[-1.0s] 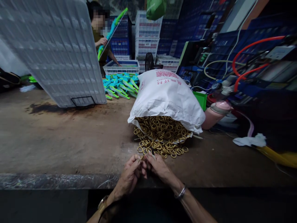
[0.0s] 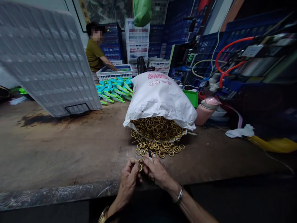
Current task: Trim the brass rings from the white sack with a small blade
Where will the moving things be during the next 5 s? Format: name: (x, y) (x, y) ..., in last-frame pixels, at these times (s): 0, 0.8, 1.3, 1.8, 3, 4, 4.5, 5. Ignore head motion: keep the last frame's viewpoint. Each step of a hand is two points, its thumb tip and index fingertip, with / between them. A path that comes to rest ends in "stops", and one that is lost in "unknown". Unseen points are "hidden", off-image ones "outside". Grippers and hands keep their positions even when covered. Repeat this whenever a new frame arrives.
small blade with white-wrapped handle: (150, 160) (150, 159) (150, 161) (145, 167) (137, 150) (143, 162) (143, 168) (144, 168)
left hand: (139, 162)/(139, 165) (139, 163)/(140, 167) (138, 163)/(138, 167) (138, 165)/(139, 169) (122, 160)/(125, 165) (133, 164)/(133, 171) (135, 164)/(135, 170) (136, 168)/(136, 176)

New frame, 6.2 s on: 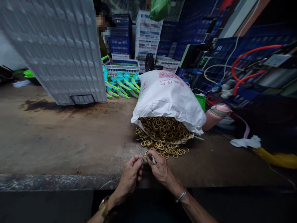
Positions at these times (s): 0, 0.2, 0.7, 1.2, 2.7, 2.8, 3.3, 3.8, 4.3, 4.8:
small blade with white-wrapped handle: (153, 160) (152, 160) (154, 160) (148, 167) (152, 156) (153, 159) (150, 160) (153, 159) (146, 166) (146, 163)
brass ring: (145, 159) (144, 160) (145, 164) (142, 165) hidden hidden hidden hidden hidden hidden
brass ring: hidden hidden hidden hidden (145, 157) (144, 160) (142, 163) (143, 163) (139, 164) (140, 166)
left hand: (143, 158)/(142, 160) (143, 160)/(142, 165) (144, 163)/(144, 169) (143, 162)/(141, 167) (135, 161)/(135, 164) (137, 160)/(137, 162) (142, 162)/(140, 168) (141, 163)/(140, 168) (141, 163)/(140, 168) (141, 166)/(139, 172)
right hand: (148, 159)/(146, 157) (145, 158)/(145, 161) (147, 158)/(148, 164) (152, 172)/(145, 168) (148, 156)/(147, 156) (147, 156)/(147, 158) (143, 160)/(146, 163) (146, 159)/(146, 164) (149, 171)/(143, 168) (150, 169)/(146, 163)

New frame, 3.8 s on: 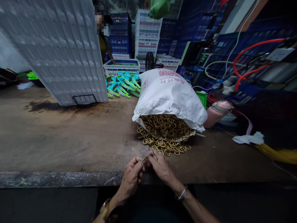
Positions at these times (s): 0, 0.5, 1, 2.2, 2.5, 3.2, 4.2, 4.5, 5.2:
small blade with white-wrapped handle: (155, 156) (148, 164) (148, 160) (148, 146) (154, 149) (152, 154) (148, 163) (149, 162) (147, 156)
brass ring: hidden hidden hidden hidden (146, 152) (143, 156) (142, 160) (142, 161) hidden
handful of brass rings: hidden hidden hidden (132, 170) hidden hidden (142, 171) (141, 171) (131, 172)
left hand: (143, 160)/(142, 165) (143, 159)/(142, 165) (143, 162)/(141, 168) (137, 160)/(136, 159) (139, 157)/(139, 157) (146, 159)/(148, 161) (145, 160)/(143, 164) (144, 160)/(143, 165) (135, 160)/(136, 162)
right hand: (148, 156)/(148, 161) (151, 168)/(145, 165) (152, 166)/(148, 161) (149, 147)/(147, 147) (148, 149)/(148, 153) (144, 154)/(145, 158) (153, 167)/(147, 164) (154, 167)/(148, 163) (148, 159)/(148, 153)

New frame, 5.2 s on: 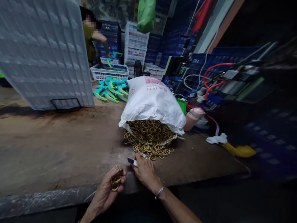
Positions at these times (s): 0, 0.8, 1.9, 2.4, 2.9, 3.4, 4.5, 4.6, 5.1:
small blade with white-wrapped handle: (134, 162) (139, 162) (134, 170) (134, 170) (134, 169) (142, 157) (142, 159) stops
handful of brass rings: (116, 182) (122, 175) (124, 177) (124, 177) (124, 178) (119, 180) (122, 177) stops
left hand: (121, 168)/(122, 170) (128, 164)/(130, 171) (130, 166)/(130, 173) (130, 167)/(129, 173) (130, 170)/(129, 178) (122, 164)/(123, 171) (128, 169)/(128, 164) (128, 168)/(128, 164) (129, 167)/(130, 168)
right hand: (135, 165)/(135, 159) (131, 162)/(133, 164) (137, 173)/(132, 172) (138, 172)/(133, 170) (139, 174)/(133, 171) (144, 158)/(143, 155) (133, 164)/(135, 164) (132, 165)/(134, 165) (131, 160)/(133, 166)

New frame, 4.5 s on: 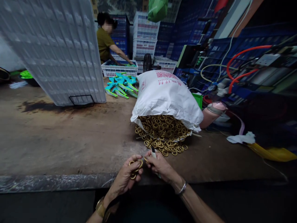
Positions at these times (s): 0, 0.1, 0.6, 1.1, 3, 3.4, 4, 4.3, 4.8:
small blade with white-wrapped handle: (154, 154) (153, 154) (152, 153) (152, 154) (154, 156) (162, 159) (163, 164) (161, 161) (159, 165)
left hand: (141, 162)/(140, 157) (141, 161)/(140, 158) (142, 160)/(142, 162) (143, 161)/(143, 165) unknown
right hand: (146, 158)/(147, 159) (145, 159)/(146, 159) (143, 154)/(145, 160) (145, 155)/(146, 161) (154, 158)/(155, 154) (158, 158)/(157, 159) (156, 162)/(155, 164) (155, 160)/(156, 167) (157, 166)/(154, 167)

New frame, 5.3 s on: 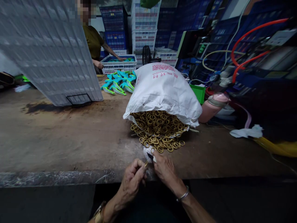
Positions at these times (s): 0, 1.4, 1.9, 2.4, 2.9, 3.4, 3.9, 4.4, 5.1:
small blade with white-wrapped handle: (153, 158) (152, 157) (153, 154) (151, 156) (145, 162) (153, 150) (153, 147) (148, 153) (148, 151)
brass ring: hidden (145, 155) (144, 157) (142, 159) (139, 159) (138, 157) (133, 166) hidden hidden
left hand: (145, 165)/(144, 172) (145, 157)/(145, 158) (144, 159)/(144, 163) (141, 159)/(141, 165) (139, 156)/(139, 160) (137, 157)/(139, 164) (134, 157)/(137, 159) (135, 152)/(135, 151) (137, 151)/(136, 156)
right hand: (158, 163)/(152, 158) (148, 157)/(147, 156) (146, 153)/(146, 161) (144, 155)/(145, 159) (150, 167)/(142, 162) (154, 152)/(151, 148) (156, 148)/(152, 146) (143, 151)/(143, 156) (143, 150)/(140, 147)

